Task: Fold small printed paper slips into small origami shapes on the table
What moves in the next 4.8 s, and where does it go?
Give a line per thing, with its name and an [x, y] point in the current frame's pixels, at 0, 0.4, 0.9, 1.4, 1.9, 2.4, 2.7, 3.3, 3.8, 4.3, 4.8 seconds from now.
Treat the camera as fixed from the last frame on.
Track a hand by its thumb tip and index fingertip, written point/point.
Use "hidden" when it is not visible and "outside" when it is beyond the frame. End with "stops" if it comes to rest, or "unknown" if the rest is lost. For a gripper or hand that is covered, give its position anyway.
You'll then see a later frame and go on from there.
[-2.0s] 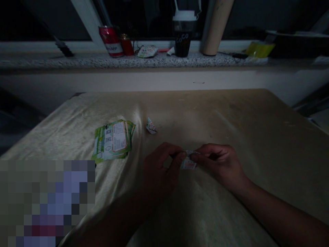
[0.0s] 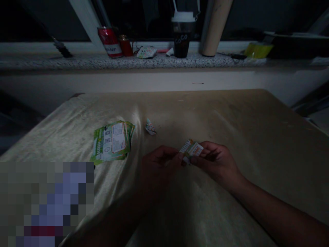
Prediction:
small folded printed paper slip: [191, 151] [190, 151] [188, 153] [189, 155] [192, 157] [190, 158] [186, 152] [189, 155] [188, 157] [194, 164] [193, 166]
left hand: [181, 153]/[180, 156] [193, 164]/[194, 167] [191, 166]/[193, 168] [188, 164]/[189, 176] [193, 167]/[182, 182] [191, 163]/[186, 177] [185, 154]/[184, 169] [186, 155]/[184, 172] [188, 163]/[188, 179] [192, 174]/[187, 182] [193, 176]/[187, 181]
right hand: [190, 160]/[191, 155] [193, 159]/[194, 157] [194, 159]/[194, 163] [195, 159]/[197, 164] [192, 161]/[191, 161] [196, 159]/[191, 157] [193, 165]/[189, 150] [193, 166]/[189, 154] [194, 161]/[193, 167] [195, 167]/[195, 163] [197, 165]/[200, 166]

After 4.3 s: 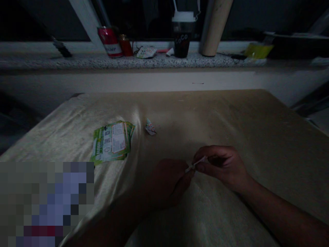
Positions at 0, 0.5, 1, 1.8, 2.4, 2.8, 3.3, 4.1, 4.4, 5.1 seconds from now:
small folded printed paper slip: [194, 165] [194, 166] [195, 167] [193, 166] [195, 172] [195, 174] [194, 173] [193, 189] [189, 182] [193, 179]
left hand: [193, 175]/[187, 183] [193, 177]/[187, 182] [190, 175]/[185, 181] [194, 177]/[186, 185] [198, 189]/[187, 199] [201, 192]/[188, 202] [193, 189]/[182, 201] unknown
right hand: [196, 167]/[196, 163] [197, 165]/[201, 166] [202, 165]/[201, 167] [199, 162]/[194, 158] [198, 166]/[195, 164] [198, 167]/[195, 167] [203, 168]/[199, 170] [208, 176]/[205, 182] [201, 178]/[201, 181] [203, 166]/[199, 178]

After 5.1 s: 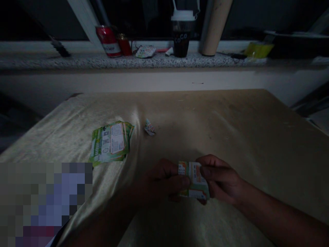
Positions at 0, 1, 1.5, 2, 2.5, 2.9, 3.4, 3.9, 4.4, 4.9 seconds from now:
small folded printed paper slip: [193, 180] [188, 169] [193, 162] [194, 163] [194, 165] [190, 166] [189, 169] [187, 169] [191, 176] [192, 172]
left hand: [193, 180]/[199, 199] [187, 164]/[172, 177] [187, 166]/[187, 168] [186, 166]/[187, 169] [186, 168]/[189, 171] [184, 172]/[190, 173] [183, 166]/[185, 170] [181, 164]/[182, 167] [186, 170]/[187, 161] [187, 167]/[187, 173]
right hand: [203, 167]/[199, 180] [195, 174]/[189, 169] [192, 168]/[193, 170] [190, 170]/[195, 174] [193, 168]/[190, 164] [193, 167]/[190, 168] [195, 160]/[196, 164] [193, 166]/[193, 166] [191, 171]/[189, 173] [196, 164]/[193, 165]

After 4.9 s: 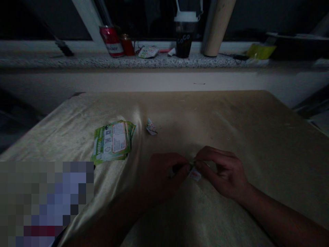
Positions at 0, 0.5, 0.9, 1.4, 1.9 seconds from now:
small folded printed paper slip: [193, 172] [194, 167] [196, 163] [192, 158] [192, 161]
left hand: [188, 167]/[188, 173] [187, 163]/[190, 164] [189, 163]/[191, 163] [182, 155]/[183, 155] [185, 157]/[190, 159]
right hand: [197, 164]/[194, 165] [199, 161]/[196, 162] [202, 156]/[199, 157] [200, 154]/[199, 154] [200, 154]/[199, 155]

